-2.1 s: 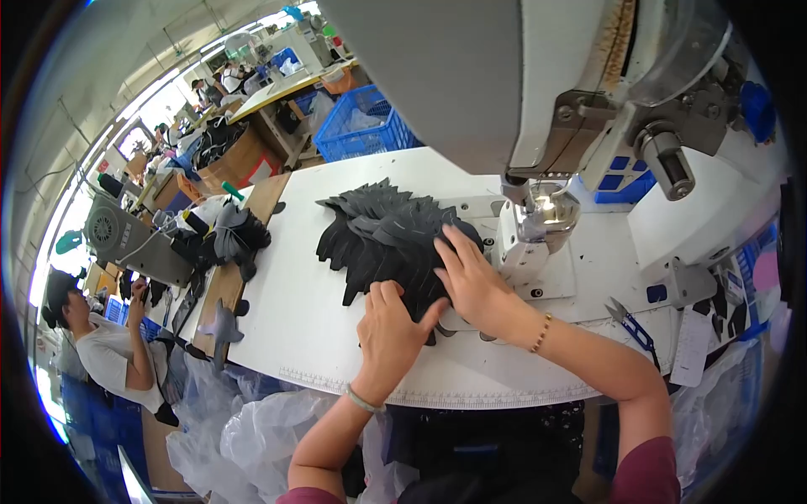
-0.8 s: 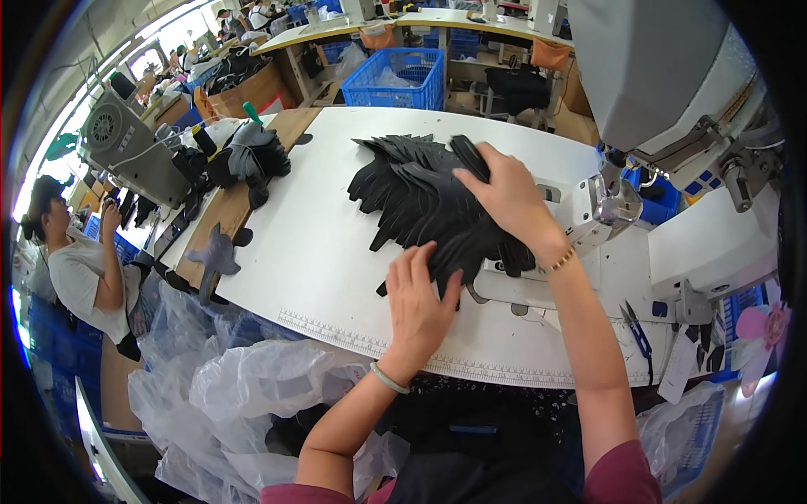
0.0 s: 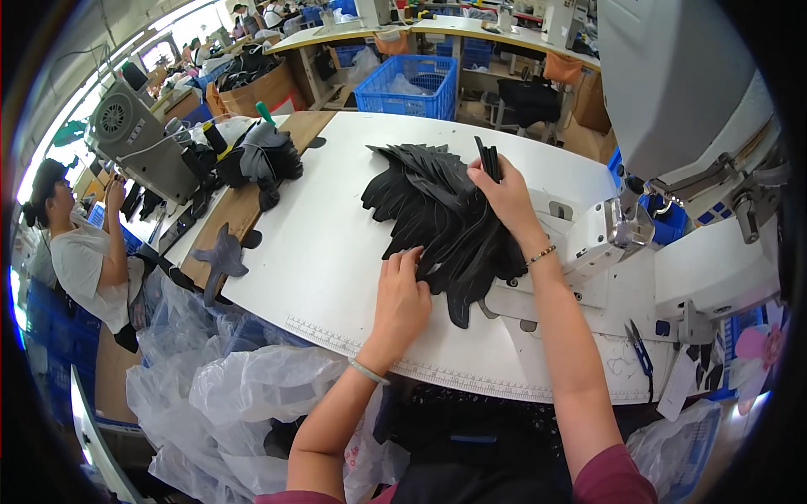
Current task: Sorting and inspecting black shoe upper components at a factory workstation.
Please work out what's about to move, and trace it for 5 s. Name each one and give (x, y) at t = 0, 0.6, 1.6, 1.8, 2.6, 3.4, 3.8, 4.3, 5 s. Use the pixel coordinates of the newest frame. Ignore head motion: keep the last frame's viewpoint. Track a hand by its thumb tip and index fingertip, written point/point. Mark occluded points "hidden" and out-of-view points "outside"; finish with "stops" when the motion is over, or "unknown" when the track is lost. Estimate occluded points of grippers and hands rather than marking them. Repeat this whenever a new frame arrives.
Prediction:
stack of black shoe upper pieces: (448, 224) (448, 225) (446, 244) (451, 242) (443, 216) (444, 211) (444, 209) (441, 209) (429, 203)
left hand: (419, 284)/(418, 251) (422, 283)/(427, 254) (440, 294)/(426, 280) (444, 292)/(433, 279) (415, 193)/(403, 190) (412, 168)/(408, 175) (404, 141)/(397, 155) (423, 174)/(420, 175) (429, 174)/(425, 173)
right hand: (462, 171)/(473, 171) (482, 173)/(489, 173) (445, 246)/(478, 218) (453, 253)/(480, 228) (448, 195)/(474, 183) (470, 175)/(485, 157) (447, 179)/(469, 162) (431, 173)/(461, 156) (426, 189)/(451, 149)

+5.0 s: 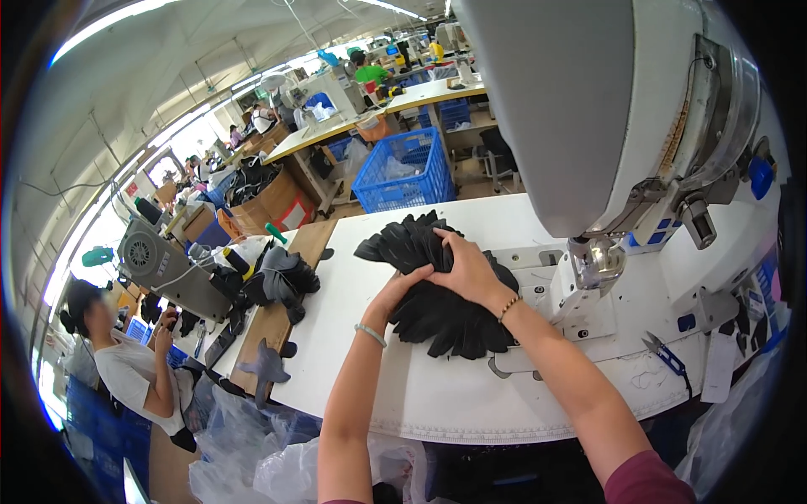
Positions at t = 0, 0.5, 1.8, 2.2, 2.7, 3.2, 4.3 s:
stack of black shoe upper pieces: (435, 287) (439, 341) (523, 390) (554, 395) (548, 392) (549, 394) (556, 401)
left hand: (427, 263)/(427, 260) (446, 365)/(440, 320) (524, 367)/(505, 339) (548, 397)/(535, 346) (541, 366)/(526, 341) (554, 372)/(532, 342) (551, 374)/(540, 357)
right hand: (428, 278)/(441, 235) (448, 372)/(472, 339) (538, 365)/(549, 321) (569, 367)/(575, 327) (564, 364)/(565, 321) (558, 372)/(553, 324) (561, 378)/(560, 344)

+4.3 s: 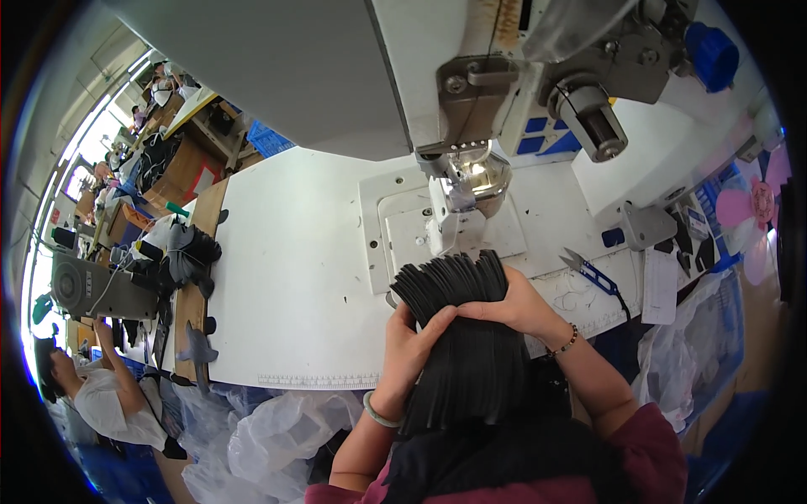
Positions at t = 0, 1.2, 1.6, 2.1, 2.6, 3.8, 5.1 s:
stack of black shoe upper pieces: (464, 338) (462, 329) (453, 335) (431, 336) (443, 344) (387, 355) (404, 344)
left hand: (451, 310)/(438, 289) (455, 309)/(445, 289) (434, 307)/(411, 284) (435, 329)/(426, 306) (451, 371)/(422, 294) (394, 347)/(425, 320) (403, 380)/(406, 337)
right hand: (462, 313)/(459, 273) (468, 295)/(492, 253) (482, 323)/(481, 277) (489, 313)/(480, 286) (482, 384)/(465, 311) (587, 292)/(590, 283) (564, 291)/(566, 286)

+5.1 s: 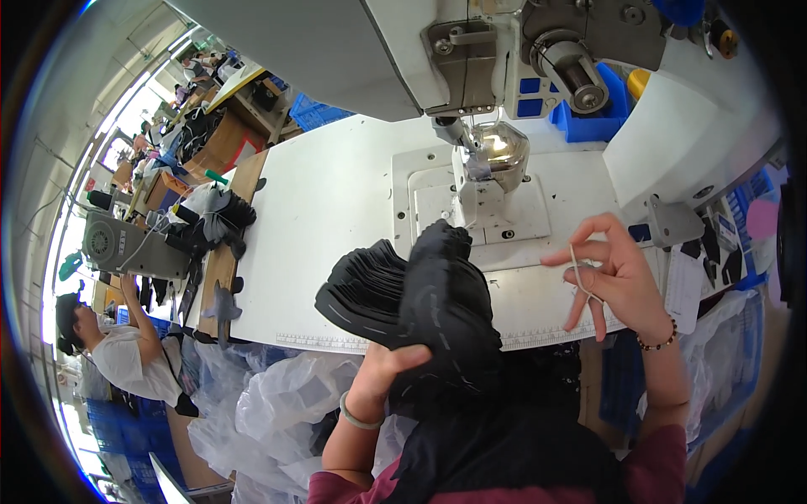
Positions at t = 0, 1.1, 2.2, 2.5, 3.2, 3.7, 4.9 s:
stack of black shoe upper pieces: (416, 309) (466, 327) (405, 296) (365, 308) (375, 263) (383, 275) (284, 181)
white rubber band: (580, 277) (489, 303) (435, 327) (383, 281) (395, 286) (392, 292) (281, 182)
left hand: (409, 343)/(420, 304) (472, 360)/(474, 310) (409, 293)/(406, 265) (377, 300)/(385, 277) (364, 275)/(375, 267) (326, 271)/(357, 243) (265, 160)/(267, 178)
right hand: (578, 272)/(581, 266) (488, 332)/(466, 284) (490, 297)/(465, 212) (484, 273)/(475, 281) (470, 357)/(427, 332) (456, 312)/(455, 304) (477, 340)/(468, 338)

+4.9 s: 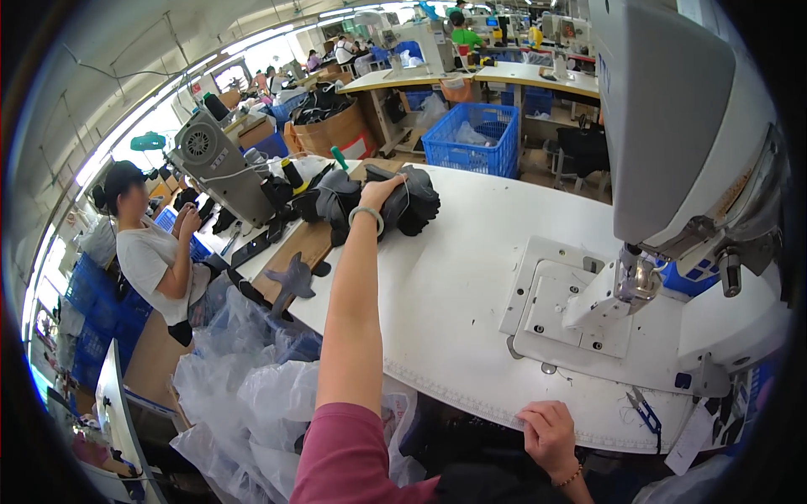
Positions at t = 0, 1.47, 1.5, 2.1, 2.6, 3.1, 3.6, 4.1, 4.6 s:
translucent white plastic bag: (277, 409) (331, 430) (335, 429) (336, 424) (325, 425) (322, 406) stops
stack of black shoe upper pieces: hidden (328, 450) (328, 450) (323, 448) (315, 435) (362, 469) (486, 421) (531, 327) (530, 336)
white rubber band: hidden hidden hidden hidden hidden (352, 465) (488, 426) (536, 326) (551, 331)
left hand: (402, 174)/(393, 190) (368, 435)/(353, 418) (369, 435)/(356, 419) (359, 428)/(350, 411) (306, 422)/(306, 412) (326, 460)/(357, 435) (471, 405)/(482, 364) (520, 362)/(473, 304) (498, 386)/(485, 327)
right hand: (528, 422)/(524, 417) (407, 474)/(404, 466) (407, 473)/(404, 465) (403, 470)/(399, 463) (391, 462)/(377, 440) (388, 419)/(378, 399) (581, 397)/(586, 391) (541, 362)/(551, 354) (586, 365)/(562, 347)

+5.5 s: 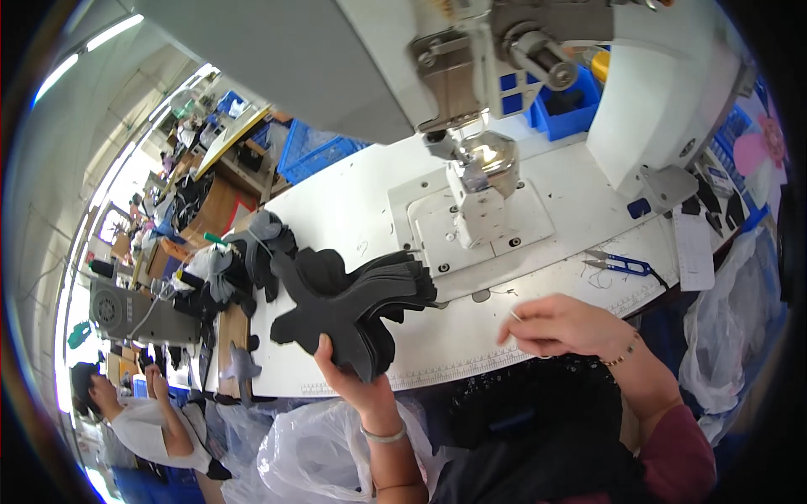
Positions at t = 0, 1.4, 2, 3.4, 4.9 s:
stack of black shoe upper pieces: (351, 306) (441, 305) (441, 306) (429, 314) (438, 323)
left hand: (319, 340)/(332, 311) (451, 358)/(469, 341) (442, 364)/(455, 339) (457, 359)/(423, 322) (458, 356)/(430, 325)
right hand: (518, 319)/(506, 339) (483, 357)/(468, 315) (458, 318)/(469, 291) (466, 293)/(479, 275) (486, 307)/(470, 290)

